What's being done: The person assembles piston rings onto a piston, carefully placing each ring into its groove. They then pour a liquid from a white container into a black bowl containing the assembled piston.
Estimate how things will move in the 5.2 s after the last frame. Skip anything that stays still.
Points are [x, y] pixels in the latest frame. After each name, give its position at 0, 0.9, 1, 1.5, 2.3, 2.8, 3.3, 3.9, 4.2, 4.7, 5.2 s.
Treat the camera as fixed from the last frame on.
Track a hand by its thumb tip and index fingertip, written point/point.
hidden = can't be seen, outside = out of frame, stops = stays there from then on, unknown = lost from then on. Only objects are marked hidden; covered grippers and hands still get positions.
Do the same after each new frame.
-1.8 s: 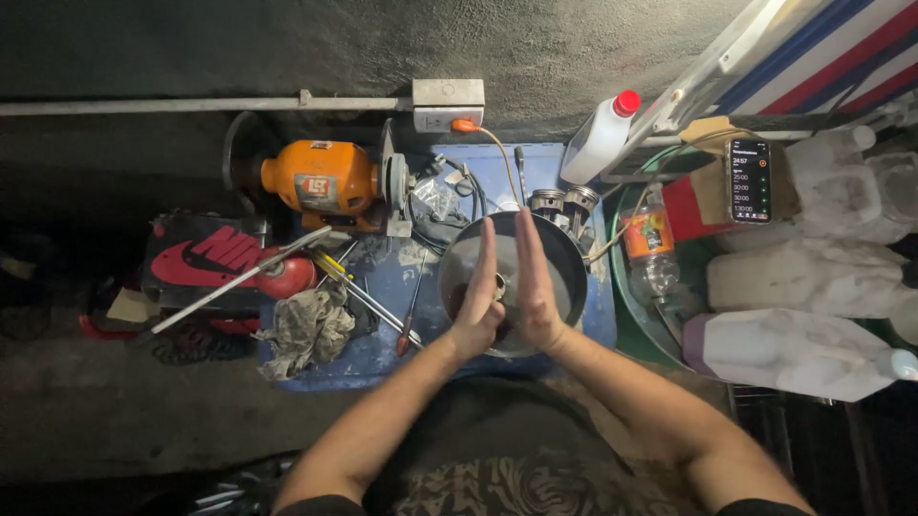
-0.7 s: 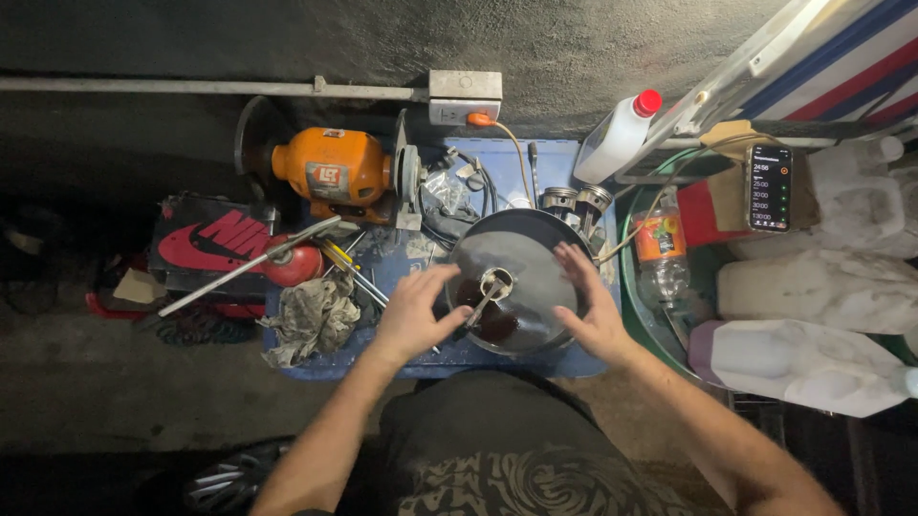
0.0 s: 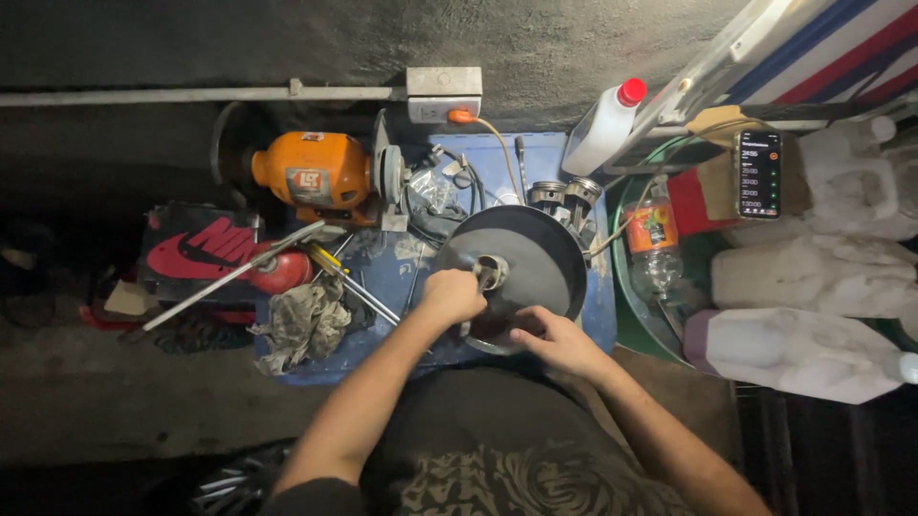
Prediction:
piston with connecting rod: [485, 274] [489, 280] [492, 277] [501, 261] [520, 292] [523, 285] [560, 259] [512, 255] [495, 279] [496, 265] [486, 253]
small black cleaning brush: [521, 165] [521, 165] [521, 165] [521, 165] [521, 165] [524, 160] [526, 157] [473, 256] [484, 279] [481, 260] [484, 261]
left hand: [476, 296]/[466, 300] [479, 308]/[486, 324] [482, 304]/[486, 321] [493, 297]/[481, 310] [459, 313]/[462, 305] [545, 158]/[543, 162] [525, 152]/[525, 145] [471, 264]/[472, 255] [490, 279]/[472, 284] [484, 257]/[471, 259] [488, 254]/[473, 258]
right hand: [511, 332]/[518, 317] [494, 310]/[507, 255] [496, 299]/[504, 263] [501, 289]/[518, 246] [490, 311]/[507, 277] [495, 317]/[511, 282] [512, 307]/[525, 276] [491, 272]/[494, 264] [479, 297]/[486, 288] [473, 283]/[484, 263] [467, 281]/[479, 259]

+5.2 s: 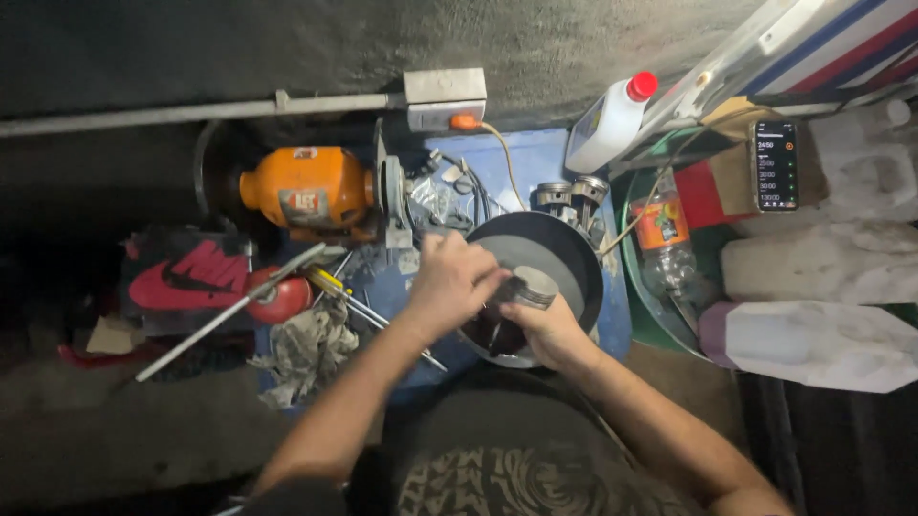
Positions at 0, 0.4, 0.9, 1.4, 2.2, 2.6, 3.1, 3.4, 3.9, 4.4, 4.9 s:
piston with connecting rod: [528, 292] [533, 288] [537, 294] [531, 315] [519, 306] [507, 296] [505, 300] [492, 310] [493, 297] [517, 287] [524, 285]
small black cleaning brush: [502, 280] [500, 275] [492, 273] [519, 323] [464, 290] [438, 274] hidden hidden hidden [460, 260] [500, 276]
left hand: [507, 274]/[490, 278] [502, 273]/[487, 277] [489, 276]/[475, 282] [524, 320]/[507, 322] [536, 339]/[519, 281] [484, 286]/[481, 259] [458, 266]/[494, 267] [473, 274]/[522, 279] [485, 258]/[509, 250] [488, 263]/[494, 248] [497, 279]/[487, 276]
right hand: [490, 306]/[499, 281] [491, 303]/[499, 280] [505, 324]/[527, 276] [501, 343]/[519, 285] [525, 336]/[535, 270] [544, 343]/[527, 284] [618, 359]/[522, 342] [535, 367]/[487, 366] [507, 324]/[481, 336] [534, 321]/[517, 340] [512, 323]/[518, 329]

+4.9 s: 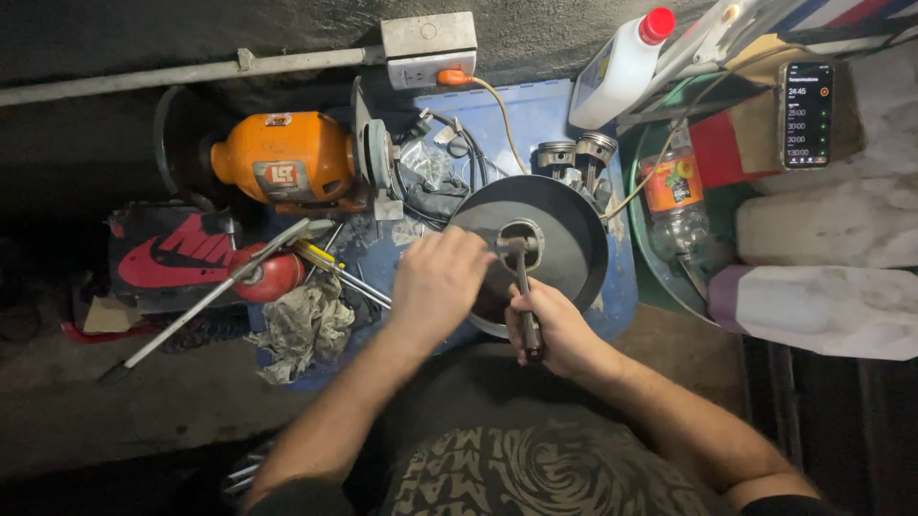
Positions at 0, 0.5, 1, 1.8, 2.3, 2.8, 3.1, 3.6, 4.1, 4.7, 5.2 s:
piston with connecting rod: [521, 261] [521, 262] [521, 265] [543, 246] [558, 250] [580, 236] [573, 253] [550, 300] [528, 271] [518, 234] [522, 262]
round black pan: [525, 257] [525, 257] [525, 257] [525, 257] [525, 257] [526, 255] [522, 276] [542, 333] [531, 319] stops
small black cleaning brush: [495, 252] [511, 256] [498, 254] [385, 272] hidden hidden hidden [394, 289] hidden hidden hidden
coiled black power cable: [440, 172] [440, 172] [440, 172] [440, 172] [440, 172] [440, 172] [440, 172] [440, 172] [440, 172] [426, 197] [400, 229]
left hand: [491, 255]/[481, 252] [507, 263]/[497, 265] [496, 255]/[481, 257] [413, 268]/[403, 268] [483, 166]/[484, 153] [503, 202]/[481, 194] [455, 237]/[458, 223] [486, 290]/[486, 278] [462, 234]/[460, 215] [447, 235]/[438, 233] [391, 261]/[386, 247]
right hand: [509, 301]/[515, 308] [512, 307]/[517, 314] [515, 310]/[517, 316] [531, 305]/[531, 295] [541, 277]/[546, 303] [558, 267]/[572, 283] [556, 280]/[570, 304] [538, 322]/[549, 346] [503, 281]/[519, 307] [496, 255]/[494, 266] [497, 282]/[498, 301]

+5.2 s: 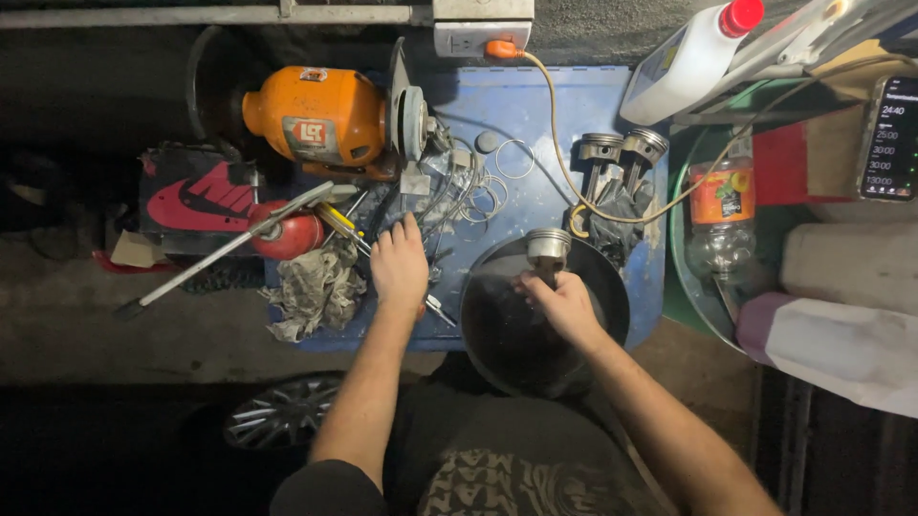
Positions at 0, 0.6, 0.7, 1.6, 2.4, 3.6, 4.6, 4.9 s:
piston with connecting rod: [546, 254] [552, 263] [554, 264] [567, 271] [571, 267] [570, 293] [566, 280] [567, 284]
small clear plastic bag of parts: [450, 169] [450, 169] [450, 169] [457, 133] [501, 105] stops
left hand: [411, 233]/[408, 218] [472, 212]/[451, 199] [494, 218]/[485, 184] [486, 160]/[482, 149] [489, 209]/[488, 208] [501, 203]/[499, 202] [498, 185]/[497, 180] [493, 178]/[487, 178]
right hand: [517, 271]/[515, 291] [524, 283]/[519, 297] [525, 286]/[522, 299] [538, 290]/[536, 306] [541, 289]/[538, 302] [545, 317]/[544, 327] [540, 295]/[544, 320] [545, 303]/[547, 324]

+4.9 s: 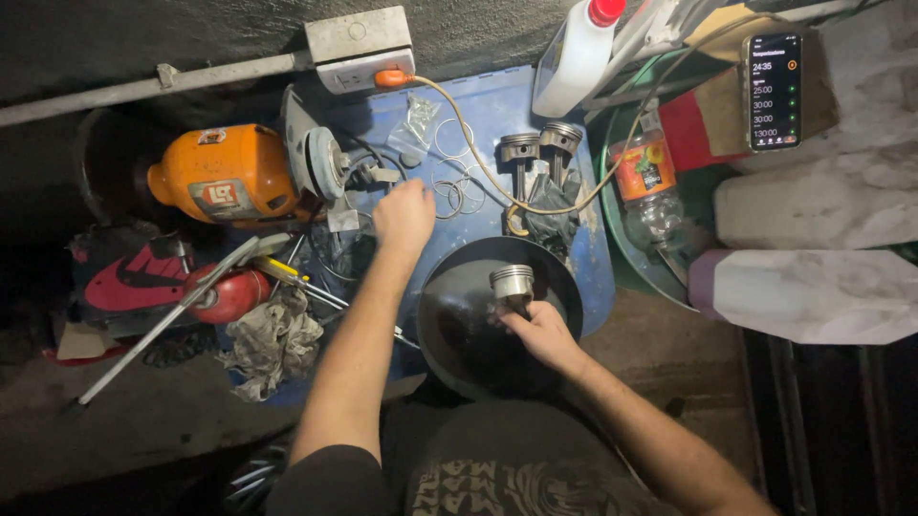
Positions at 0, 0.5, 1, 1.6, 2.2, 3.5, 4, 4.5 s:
piston with connecting rod: [512, 287] [525, 292] [526, 290] [516, 288] [526, 298] [493, 316] [498, 287] [500, 292]
thin metal piston ring: [446, 198] hidden hidden [449, 199] hidden [435, 317] [462, 284] [452, 302]
left hand: [427, 195]/[422, 196] [475, 156]/[473, 161] [458, 164]/[459, 171] [441, 192]/[439, 190] [474, 151]/[467, 149] [424, 324]/[434, 309] [443, 302]/[446, 278] [434, 308]/[444, 319]
right hand: [494, 310]/[501, 330] [502, 316]/[502, 330] [504, 313]/[502, 324] [495, 313]/[493, 323] [504, 323]/[505, 336] [496, 320]/[479, 297] [495, 279]/[489, 290] [497, 288]/[484, 289]

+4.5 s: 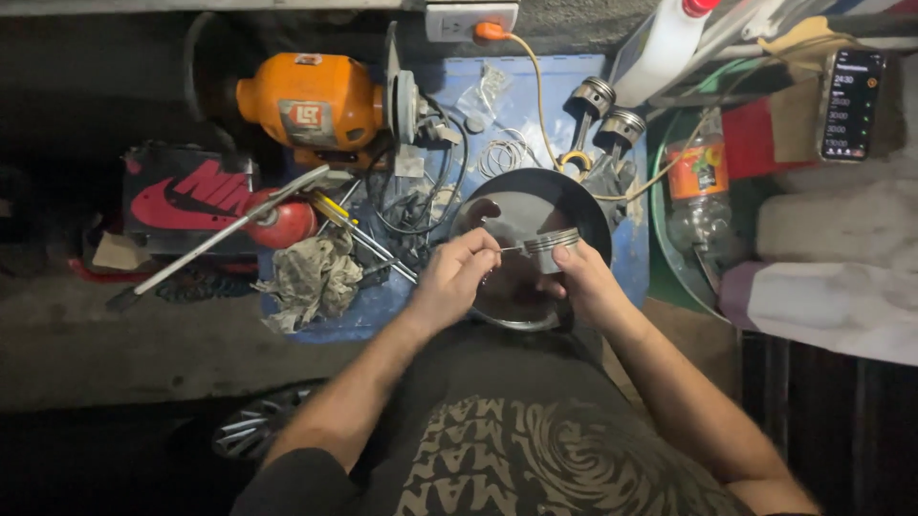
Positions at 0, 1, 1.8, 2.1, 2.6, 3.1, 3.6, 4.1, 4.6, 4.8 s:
piston with connecting rod: [554, 252] [558, 257] [566, 265] [566, 264] [563, 260] [561, 264] [565, 253] [583, 254] [587, 246] [586, 245]
thin metal piston ring: [512, 249] [510, 260] [514, 273] [517, 271] [512, 265] [512, 267] hidden hidden hidden hidden
left hand: [494, 252]/[500, 266] [515, 272]/[500, 288] [520, 294]/[507, 304] [523, 291]/[509, 303] [511, 273]/[505, 294] [508, 273]/[499, 293] [499, 236]/[498, 245] [532, 112]/[527, 113] [512, 124]/[509, 112] [524, 116]/[517, 109]
right hand: [554, 246]/[536, 249] [560, 275]/[542, 239] [566, 300]/[549, 239] [568, 294]/[542, 244] [567, 275]/[540, 236] [566, 285]/[536, 245] [561, 265]/[554, 232] [577, 262]/[570, 234] [583, 251]/[572, 229] [582, 252]/[573, 232]

